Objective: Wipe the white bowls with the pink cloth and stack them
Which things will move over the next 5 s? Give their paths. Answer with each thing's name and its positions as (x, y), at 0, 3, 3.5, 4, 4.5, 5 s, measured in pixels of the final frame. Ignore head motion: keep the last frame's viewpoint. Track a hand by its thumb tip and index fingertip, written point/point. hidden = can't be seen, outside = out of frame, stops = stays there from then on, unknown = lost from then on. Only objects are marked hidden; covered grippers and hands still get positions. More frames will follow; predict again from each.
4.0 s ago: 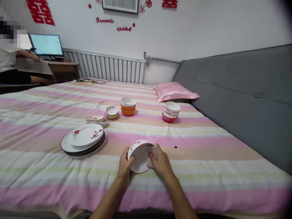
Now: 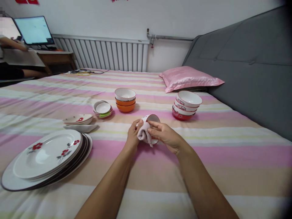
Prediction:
pink cloth: (146, 134) (150, 141) (149, 137) (148, 136) (149, 141) (151, 137)
right hand: (146, 129)/(142, 122) (151, 150)/(142, 140) (150, 143)/(143, 138) (142, 140)/(140, 138) (151, 148)/(143, 141) (152, 143)/(145, 138)

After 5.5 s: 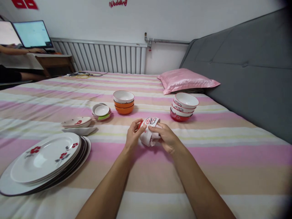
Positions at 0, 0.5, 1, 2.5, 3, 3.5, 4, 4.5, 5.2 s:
white bowl with red rim and floral print: (150, 128) (148, 129) (148, 129) (153, 134) (153, 133) (153, 131) (153, 131) (153, 129) (152, 134)
pink cloth: (150, 136) (150, 135) (148, 141) (156, 137) (153, 137) (150, 140) (151, 143) (154, 140) (156, 137)
left hand: (146, 125)/(143, 120) (144, 122)/(143, 119) (143, 122)/(143, 120) (152, 127)/(153, 124) (149, 126)/(151, 124) (148, 125)/(150, 128) (146, 123)/(149, 130) (144, 124)/(147, 127) (149, 126)/(150, 125)
right hand: (147, 127)/(145, 124) (141, 136)/(138, 128) (146, 148)/(143, 140) (151, 122)/(150, 127) (143, 134)/(144, 127) (145, 147)/(143, 138) (154, 148)/(150, 142) (149, 145)/(148, 140) (150, 123)/(149, 125)

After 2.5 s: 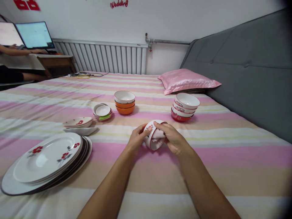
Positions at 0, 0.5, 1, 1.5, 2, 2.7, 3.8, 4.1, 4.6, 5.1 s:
pink cloth: (157, 137) (154, 137) (151, 140) (152, 143) (155, 140) (157, 137) (151, 145) (150, 144) (152, 139) (156, 138)
left hand: (153, 128)/(154, 124) (151, 126)/(152, 125) (149, 125)/(151, 128) (148, 124)/(150, 130) (146, 124)/(148, 128) (150, 126)/(151, 126) (147, 125)/(148, 130) (146, 124)/(147, 129) (143, 123)/(147, 129) (151, 126)/(151, 124)
right hand: (152, 122)/(151, 128) (144, 135)/(145, 127) (147, 147)/(144, 138) (155, 149)/(151, 142) (150, 145)/(149, 141) (151, 123)/(150, 125) (149, 152)/(147, 142) (153, 150)/(147, 143) (146, 144)/(144, 140) (151, 124)/(150, 125)

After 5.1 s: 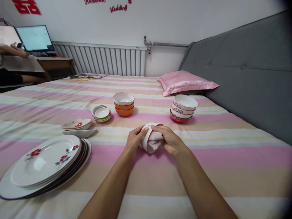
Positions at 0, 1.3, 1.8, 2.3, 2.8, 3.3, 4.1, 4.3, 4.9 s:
white bowl with red rim and floral print: (151, 137) (151, 135) (148, 134) (148, 134) (148, 134) (149, 133) (149, 134) (149, 134) (140, 125)
pink cloth: (155, 139) (150, 147) (155, 130) (149, 134) (150, 135) (148, 141) (152, 145) (154, 147) (151, 151)
left hand: (149, 128)/(150, 126) (148, 127)/(148, 129) (147, 125)/(147, 128) (148, 125)/(148, 129) (149, 127)/(147, 127) (150, 128)/(147, 129) (150, 127)/(147, 128) (148, 126)/(146, 129) (127, 120)/(133, 118)
right hand: (150, 125)/(149, 127) (156, 149)/(146, 147) (161, 137)/(150, 128) (154, 134)/(149, 133) (154, 137)/(146, 131) (154, 143)/(143, 137) (158, 146)/(147, 146) (160, 148)/(149, 148) (151, 140)/(148, 144)

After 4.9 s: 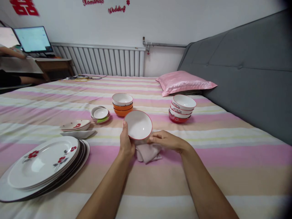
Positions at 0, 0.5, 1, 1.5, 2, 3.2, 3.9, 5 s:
white bowl with red rim and floral print: (138, 126) (136, 123) (139, 120) (148, 113) (170, 99) (194, 94) (199, 98) (186, 97)
left hand: (125, 120)/(131, 119) (120, 122)/(128, 117) (125, 120)/(134, 116) (132, 122)/(142, 120) (144, 127)/(147, 125) (155, 137)/(154, 134) (152, 138)/(152, 134) (149, 139)/(149, 135)
right hand: (149, 140)/(146, 144) (147, 136)/(148, 117) (144, 134)/(148, 130) (149, 126)/(156, 124) (167, 115)/(175, 114) (185, 107)/(196, 109) (190, 108)/(199, 111) (182, 103)/(188, 102)

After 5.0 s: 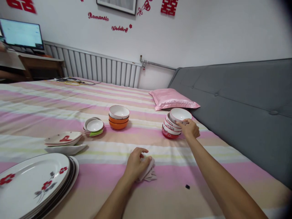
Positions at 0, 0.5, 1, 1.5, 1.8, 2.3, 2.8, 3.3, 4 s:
white bowl with red base: (119, 112) (119, 112) (119, 112) (119, 112) (119, 114) (121, 111) (138, 142) (136, 144) (135, 144)
left hand: (149, 157)/(148, 152) (149, 157)/(148, 153) (149, 158)/(148, 153) (146, 158)/(146, 153) (140, 159)/(141, 156) (141, 160)/(142, 154) (127, 142)/(137, 147) (137, 147)/(136, 152) (133, 147)/(134, 150)
right hand: (177, 122)/(183, 122) (175, 122)/(180, 122) (171, 118)/(179, 108) (123, 119)/(124, 112) (117, 120)/(116, 121) (118, 118)/(116, 119) (136, 152)/(132, 152) (138, 162)/(138, 148) (152, 166)/(146, 162)

